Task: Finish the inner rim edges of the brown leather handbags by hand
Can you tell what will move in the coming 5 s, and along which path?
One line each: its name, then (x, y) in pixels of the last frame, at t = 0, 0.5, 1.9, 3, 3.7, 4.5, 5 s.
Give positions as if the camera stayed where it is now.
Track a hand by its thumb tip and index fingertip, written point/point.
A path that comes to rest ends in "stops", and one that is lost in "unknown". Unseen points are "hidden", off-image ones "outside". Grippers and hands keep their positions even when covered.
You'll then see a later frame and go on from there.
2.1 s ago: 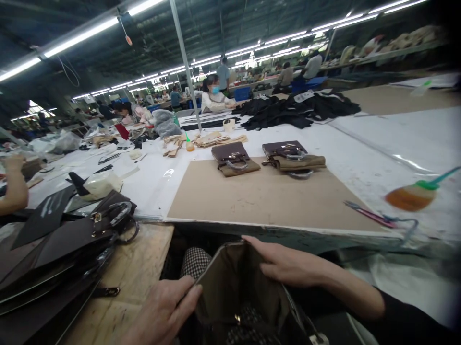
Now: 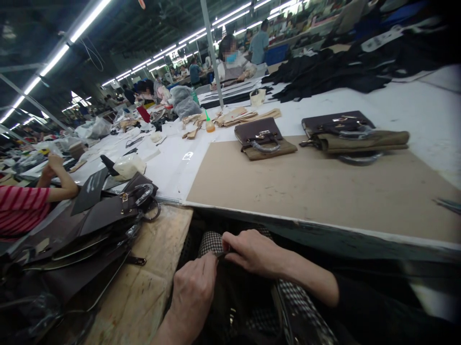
brown leather handbag with olive lining: (243, 305) (241, 306) (240, 309) (235, 308) (238, 313) (267, 246) (274, 330)
left hand: (209, 266)/(215, 265) (210, 262)/(212, 267) (208, 270)/(211, 271) (211, 270)/(214, 261) (212, 287)/(213, 267) (226, 272)/(216, 241) (222, 339)/(231, 296)
right hand: (230, 257)/(228, 250) (227, 259)/(226, 250) (220, 267)/(215, 264) (224, 262)/(214, 260) (222, 265)/(222, 265) (295, 246)/(289, 242) unknown

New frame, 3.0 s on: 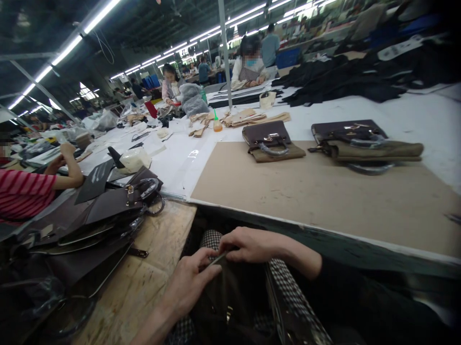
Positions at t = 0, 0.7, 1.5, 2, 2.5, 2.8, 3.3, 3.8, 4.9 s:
brown leather handbag with olive lining: (241, 305) (245, 310) (276, 247) (285, 328) (252, 296) (261, 298) (257, 284) (232, 277) (204, 288)
left hand: (218, 267)/(221, 258) (219, 282)/(221, 263) (234, 269)/(224, 238) (231, 333)/(240, 293) (207, 269)/(214, 265) (231, 264)/(235, 260) (227, 306)/(232, 260) (190, 282)/(202, 258) (183, 292)/(190, 264)
right hand: (232, 260)/(221, 257) (229, 262)/(229, 262) (305, 249)/(297, 245) unknown

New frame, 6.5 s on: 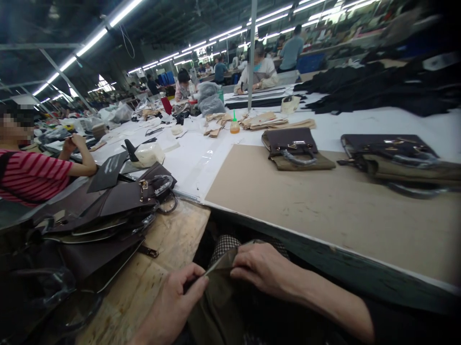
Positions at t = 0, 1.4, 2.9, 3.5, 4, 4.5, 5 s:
brown leather handbag with olive lining: (238, 305) (247, 307) (263, 307) (275, 331) (266, 313) (268, 318) (279, 329)
left hand: (209, 277)/(210, 289) (212, 280)/(213, 288) (252, 276)/(257, 272) (239, 300)/(248, 291) (254, 281)/(254, 273) (251, 277)/(240, 277) (260, 306)/(246, 299)
right hand: (232, 271)/(240, 276) (241, 258)/(242, 256) (322, 316)/(304, 263) outside/(342, 299) (324, 285)/(306, 277) (306, 300)/(286, 286) (318, 304)/(294, 291)

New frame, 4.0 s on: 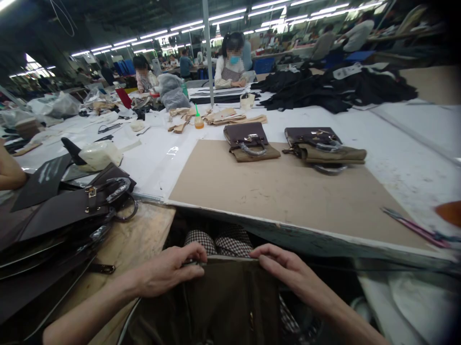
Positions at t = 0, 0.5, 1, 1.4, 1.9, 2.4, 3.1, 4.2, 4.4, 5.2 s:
brown leather handbag with olive lining: (212, 302) (214, 306) (221, 314) (215, 318) (216, 316) (215, 312) (207, 315) (201, 323) (202, 326) (201, 315)
left hand: (202, 273)/(205, 265) (202, 270)/(192, 272) (205, 297)/(193, 294) (203, 289)/(193, 287) (206, 275)/(194, 276) (207, 267)/(196, 271) (202, 308)/(197, 300) (196, 304)/(190, 295) (201, 308)/(197, 299) (194, 299)/(188, 293)
right hand: (260, 260)/(250, 256) (244, 279)/(233, 269) (253, 279)/(239, 272) (248, 277)/(243, 285) (253, 276)/(248, 284) (253, 274)/(245, 279) (231, 264)/(225, 268) (216, 283)/(221, 286) unknown

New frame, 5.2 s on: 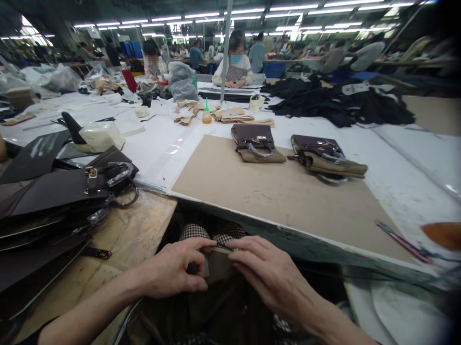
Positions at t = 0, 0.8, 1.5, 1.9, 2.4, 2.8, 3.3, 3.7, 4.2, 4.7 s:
brown leather handbag with olive lining: (212, 307) (247, 298) (254, 319) (247, 333) (221, 325) (224, 337) hidden hidden (297, 301) (291, 317)
left hand: (204, 291)/(198, 284) (209, 261)/(202, 261) (211, 264)/(202, 266) (208, 266)/(200, 268) (204, 262)/(194, 264) (206, 263)/(194, 266) (211, 276)/(209, 264) (191, 313)/(195, 280) (230, 269)/(221, 268) (226, 279)/(211, 279)
right hand: (242, 267)/(231, 262) (253, 270)/(244, 265) (254, 275)/(253, 271) (238, 275)/(248, 282) (231, 277)/(221, 279) (232, 280)/(217, 280) (226, 296)/(232, 289) (248, 284)/(250, 282) (263, 275)/(245, 267) (246, 277)/(247, 277)

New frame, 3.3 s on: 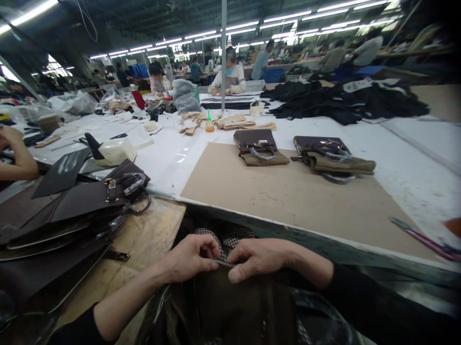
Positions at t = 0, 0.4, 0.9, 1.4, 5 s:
brown leather handbag with olive lining: (230, 307) (235, 303) (250, 288) (247, 297) (23, 233)
brown leather handbag with olive lining: (259, 148) (259, 148) (259, 148) (259, 148) (276, 239)
left hand: (220, 269)/(218, 259) (203, 300)/(206, 274) (236, 262)/(229, 263) (233, 272)/(220, 273) unknown
right hand: (233, 284)/(240, 281) (252, 274)/(255, 274) (268, 268)/(251, 262) (251, 270)/(253, 271) (414, 230)/(381, 262)

